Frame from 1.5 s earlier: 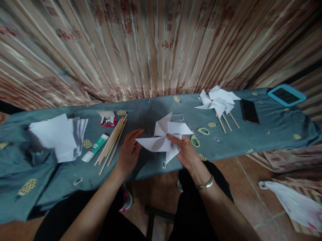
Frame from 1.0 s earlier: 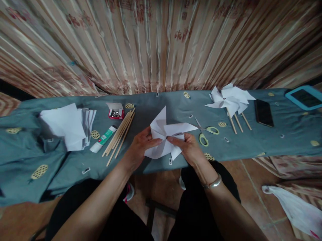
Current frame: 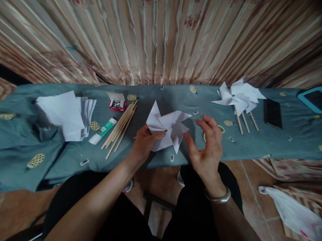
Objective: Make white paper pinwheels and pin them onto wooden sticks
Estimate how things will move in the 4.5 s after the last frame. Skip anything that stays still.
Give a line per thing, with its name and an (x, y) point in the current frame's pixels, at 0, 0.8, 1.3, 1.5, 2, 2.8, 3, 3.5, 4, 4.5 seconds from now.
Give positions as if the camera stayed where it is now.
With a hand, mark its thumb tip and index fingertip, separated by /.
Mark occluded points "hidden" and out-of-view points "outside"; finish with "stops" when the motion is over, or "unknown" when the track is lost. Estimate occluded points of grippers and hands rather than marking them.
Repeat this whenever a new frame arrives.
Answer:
small metal thumbtack: (166, 131) (169, 134) (168, 135) (168, 136) (183, 133) (181, 132) (175, 131) (166, 134) hidden hidden
right hand: (185, 135)/(191, 122) (172, 135)/(170, 134) (171, 137)/(171, 136) (171, 137)/(172, 138) (184, 134)/(185, 136) (182, 133)/(181, 132) (179, 139)/(173, 134) (175, 142)/(165, 135) stops

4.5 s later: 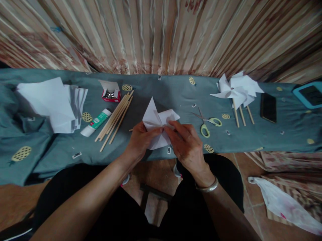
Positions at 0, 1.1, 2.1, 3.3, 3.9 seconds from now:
white paper pinwheel: (160, 124) (154, 117) (162, 122) stops
left hand: (168, 130)/(163, 124) (156, 120)/(151, 113) (165, 128)/(161, 120) (165, 129)/(161, 120) (167, 132)/(164, 122)
right hand: (172, 136)/(163, 128) (184, 130)/(180, 128) (169, 132)/(166, 131) (168, 133)/(167, 133) (168, 132)/(169, 132)

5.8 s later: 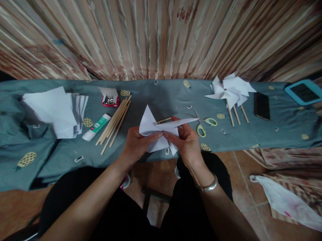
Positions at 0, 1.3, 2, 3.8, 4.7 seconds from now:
white paper pinwheel: (162, 131) (165, 134) (166, 155) (198, 157) (190, 146)
wooden stick: (163, 120) (163, 120) (155, 123) (177, 144) (167, 142)
left hand: (163, 133)/(161, 130) (164, 134)/(163, 132) (156, 126)/(159, 120) (170, 148)/(173, 148) (160, 145)/(165, 145)
right hand: (164, 133)/(171, 120) (170, 135)/(176, 126) (171, 155)/(171, 137) (203, 154)/(216, 130) (189, 146)/(185, 135)

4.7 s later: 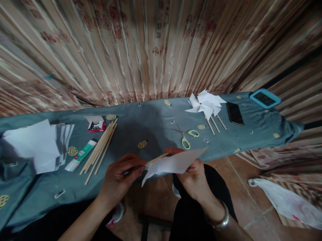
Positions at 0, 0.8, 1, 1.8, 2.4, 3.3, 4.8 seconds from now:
white paper pinwheel: (171, 164) (148, 161) (152, 165) (153, 169) (155, 175) (151, 179) (141, 146)
wooden stick: (149, 163) (101, 173) (97, 172) (96, 173) (100, 173) (97, 177) (94, 173)
left hand: (144, 166)/(148, 167) (143, 162)/(144, 158) (139, 162)/(144, 158) (139, 164)/(145, 160) (142, 171)/(147, 168) (142, 172)/(145, 167) (140, 150)/(136, 150)
right hand: (171, 164)/(165, 154) (149, 163)/(146, 157) (151, 165)/(146, 156) (156, 169)/(145, 155) (158, 176)/(145, 169) (158, 174)/(144, 163) (156, 159)/(162, 135)

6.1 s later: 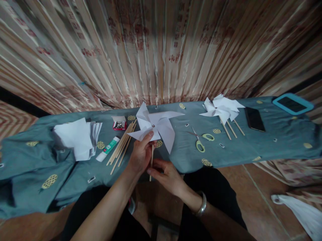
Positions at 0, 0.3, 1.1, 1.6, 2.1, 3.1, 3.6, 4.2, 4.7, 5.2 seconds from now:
white paper pinwheel: (153, 126) (154, 126) (160, 121) (160, 122) (163, 123) (162, 123) (166, 126) stops
wooden stick: (152, 155) (152, 155) (160, 148) (159, 148) (161, 148) (162, 159) (164, 160) (164, 152) (164, 152) (163, 161)
small metal thumbtack: (153, 126) (154, 126) (160, 121) (160, 122) (163, 123) (162, 123) (166, 126) stops
left hand: (155, 132)/(153, 129) (157, 134)/(154, 131) (162, 151)/(161, 148) (162, 151)/(160, 148) (164, 152)/(163, 149) (168, 154)/(165, 152) (168, 157)/(165, 154) (167, 155)/(165, 149) (165, 155)/(167, 152) (168, 155)/(167, 154)
right hand: (147, 170)/(144, 169) (146, 170)/(143, 171) (155, 164)/(151, 163) (188, 140)/(183, 139) (178, 144)/(178, 147) (184, 145)/(182, 146) (188, 141)/(187, 133) (177, 150)/(174, 143) (170, 154)/(166, 159) (174, 156)/(170, 166)

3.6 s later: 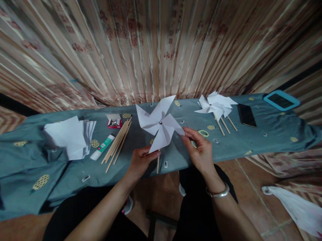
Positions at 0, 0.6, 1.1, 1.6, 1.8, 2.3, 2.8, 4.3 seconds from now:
wooden stick: (159, 156) (159, 149) (159, 149) (158, 158) (159, 160) (161, 161) (161, 151) (161, 148)
right hand: (182, 137)/(182, 129) (171, 146)/(169, 139) (164, 150)/(161, 155) (168, 152)/(164, 162) (191, 136)/(191, 130) (189, 133)/(191, 126) (182, 139)/(184, 133) (170, 147)/(170, 142)

